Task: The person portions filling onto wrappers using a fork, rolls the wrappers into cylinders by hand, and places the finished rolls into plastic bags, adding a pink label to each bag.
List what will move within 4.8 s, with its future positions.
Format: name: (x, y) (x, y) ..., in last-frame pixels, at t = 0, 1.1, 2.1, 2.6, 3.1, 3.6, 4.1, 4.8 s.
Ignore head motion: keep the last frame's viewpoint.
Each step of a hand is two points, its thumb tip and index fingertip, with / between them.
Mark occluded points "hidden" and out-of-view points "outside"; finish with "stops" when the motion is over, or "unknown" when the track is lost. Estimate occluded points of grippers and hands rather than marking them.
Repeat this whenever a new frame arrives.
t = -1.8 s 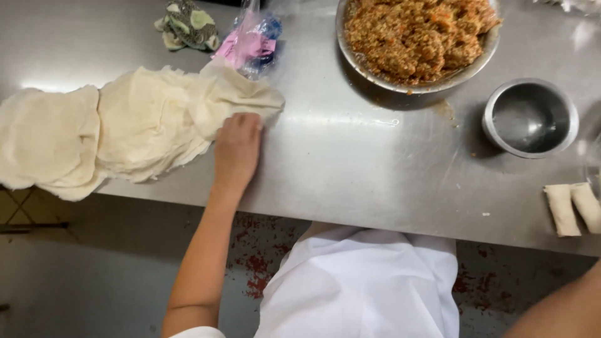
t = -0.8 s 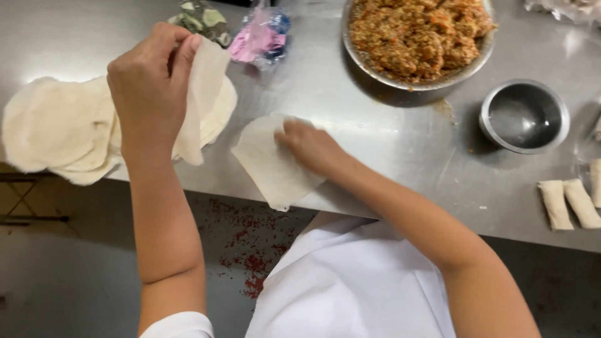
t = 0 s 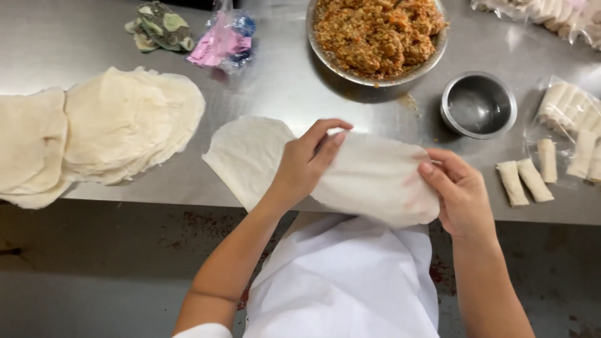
thin spring roll wrapper: (376, 178) (371, 172) (371, 172) (371, 172) (371, 172) (376, 159) (374, 163) (376, 158)
metal fork: hidden outside (482, 45) (469, 180) (470, 53) (398, 59) stops
left hand: (343, 136)/(349, 128) (347, 220)/(370, 200) (351, 203)/(360, 205) (350, 203)/(359, 208) (351, 205)/(360, 212) (377, 175)/(379, 165) (325, 177)/(334, 168) (368, 187)/(380, 173)
right hand: (425, 166)/(424, 153) (410, 45)/(426, 20) (493, 33)/(480, 42) (466, 174)/(453, 179) (455, 43)/(452, 44) (378, 182)/(383, 160) (418, 195)/(407, 184) (399, 190)/(388, 172)

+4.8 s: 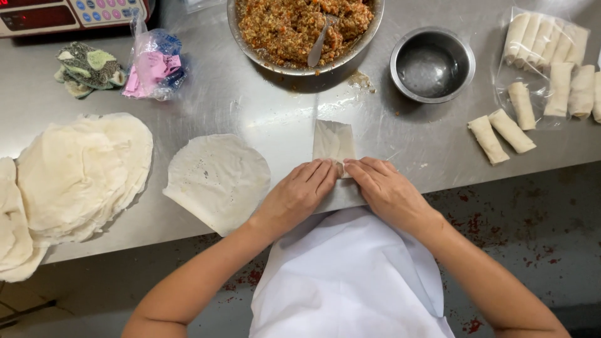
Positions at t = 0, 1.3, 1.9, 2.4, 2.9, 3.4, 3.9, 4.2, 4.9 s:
thin spring roll wrapper: (217, 180) (217, 180) (217, 180) (217, 180) (224, 183) (328, 216) (314, 172) stops
thin spring roll wrapper: (334, 150) (331, 133) (334, 135) (327, 134) (416, 122) (538, 105) stops
left hand: (329, 184)/(338, 166) (321, 137)/(326, 134) (324, 139)/(330, 134) (252, 131)/(261, 120) (194, 161)/(194, 159) (281, 224)/(279, 187) (294, 189)/(292, 167) (293, 192)/(290, 169) (306, 220)/(316, 208)
right hand: (363, 179)/(346, 164) (346, 134)/(341, 133) (338, 139)/(334, 128) (337, 138)/(325, 125) unknown

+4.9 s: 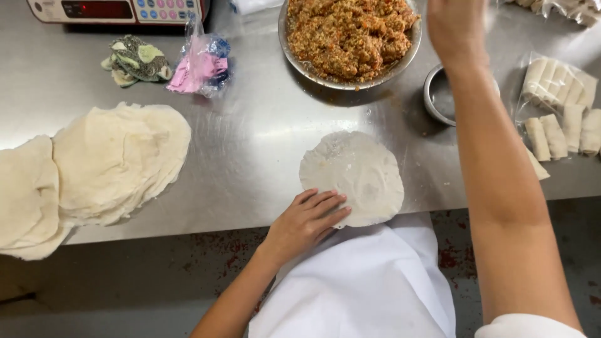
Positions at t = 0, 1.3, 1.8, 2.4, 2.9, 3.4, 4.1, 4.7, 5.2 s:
thin spring roll wrapper: (352, 177) (352, 177) (352, 177) (359, 173) (343, 171) (345, 167) (349, 165) (360, 163) (356, 158)
metal fork: hidden (416, 181) (396, 45) (357, 69) stops
left hand: (335, 224)/(348, 212) (338, 227)/(343, 221) (338, 201)/(349, 199) (331, 201)/(343, 191) (302, 201)/(312, 192) (313, 200)/(320, 191) (311, 195)/(318, 188) (345, 199)/(358, 184) (339, 185)/(353, 175)
right hand: outside/(418, 7) (410, 176)/(400, 179) (403, 48)/(393, 51) (373, 198)/(365, 191) (372, 193)/(362, 188) (364, 195)/(356, 178) (359, 196)/(354, 182) (373, 194)/(361, 175) (363, 179)/(355, 171)

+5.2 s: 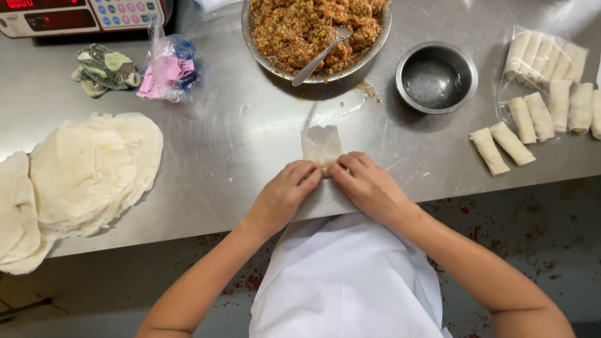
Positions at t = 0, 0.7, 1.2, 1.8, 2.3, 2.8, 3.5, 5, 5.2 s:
thin spring roll wrapper: (322, 153) (321, 142) (319, 134) (335, 177) hidden hidden (543, 129) stops
thin spring roll wrapper: hidden hidden hidden hidden (78, 148) outside (321, 155) (310, 169) (310, 169)
left hand: (313, 180)/(326, 169) (311, 158)/(320, 148) (311, 146)/(319, 136) (310, 175)/(310, 171) (102, 160)/(89, 152) outside (297, 167)/(302, 152) (306, 210)/(313, 203) (306, 213)/(312, 204)
right hand: (337, 172)/(329, 164) (332, 156)/(329, 146) (331, 138)/(324, 134) (324, 198)/(321, 168) unknown

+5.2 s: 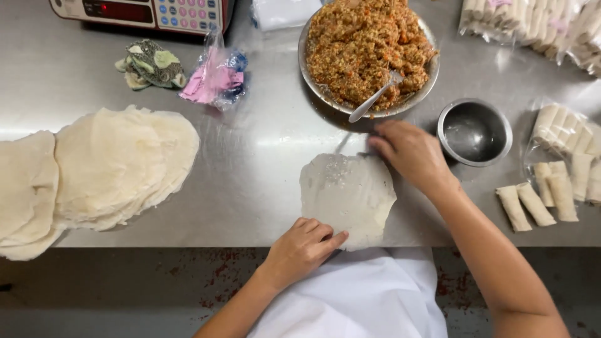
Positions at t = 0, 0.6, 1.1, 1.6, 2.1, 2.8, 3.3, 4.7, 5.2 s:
thin spring roll wrapper: (347, 199) (347, 199) (347, 199) (347, 199) (347, 199) (352, 187) (351, 185) (356, 175) (354, 170)
metal fork: (375, 98) (457, 71) (451, 81) (425, 192) (446, 120) (375, 91) stops
left hand: (335, 241)/(344, 234) (338, 244)/(344, 236) (336, 243)/(343, 240) (338, 249)/(342, 244) (346, 242)/(347, 241) (348, 222)/(359, 210) (351, 214)/(361, 201) (345, 200)/(357, 190) (344, 180)/(351, 176)
right hand: (370, 140)/(376, 131) (438, 70)/(436, 67) (437, 72)/(423, 77) (415, 188)/(406, 195) (400, 115)/(403, 123) (372, 220)/(363, 209) (384, 212)/(373, 206) (361, 196)/(358, 187) (363, 184)/(358, 169)

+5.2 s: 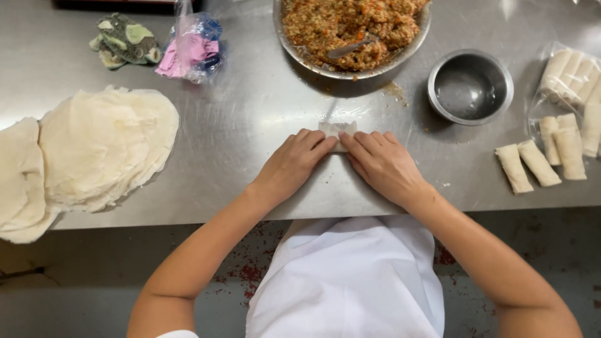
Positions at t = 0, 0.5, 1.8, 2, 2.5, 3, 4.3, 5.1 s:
thin spring roll wrapper: (337, 138) (337, 128) (346, 151) stops
partly filled clear bag of rolls: (568, 83) (568, 83) (568, 83) (560, 83) (554, 36) (562, 41) (441, 199) (226, 174)
left hand: (326, 149)/(334, 144) (326, 139)/(335, 134) (168, 243)/(161, 225) (170, 224)/(164, 206) (182, 163)/(168, 147) (182, 142)/(167, 130) (352, 189)/(368, 158) (272, 192)/(244, 150)
right hand: (347, 152)/(341, 137) (353, 137)/(348, 135) outside outside (591, 16)/outside outside (538, 147)/(514, 157) (378, 167)/(374, 146)

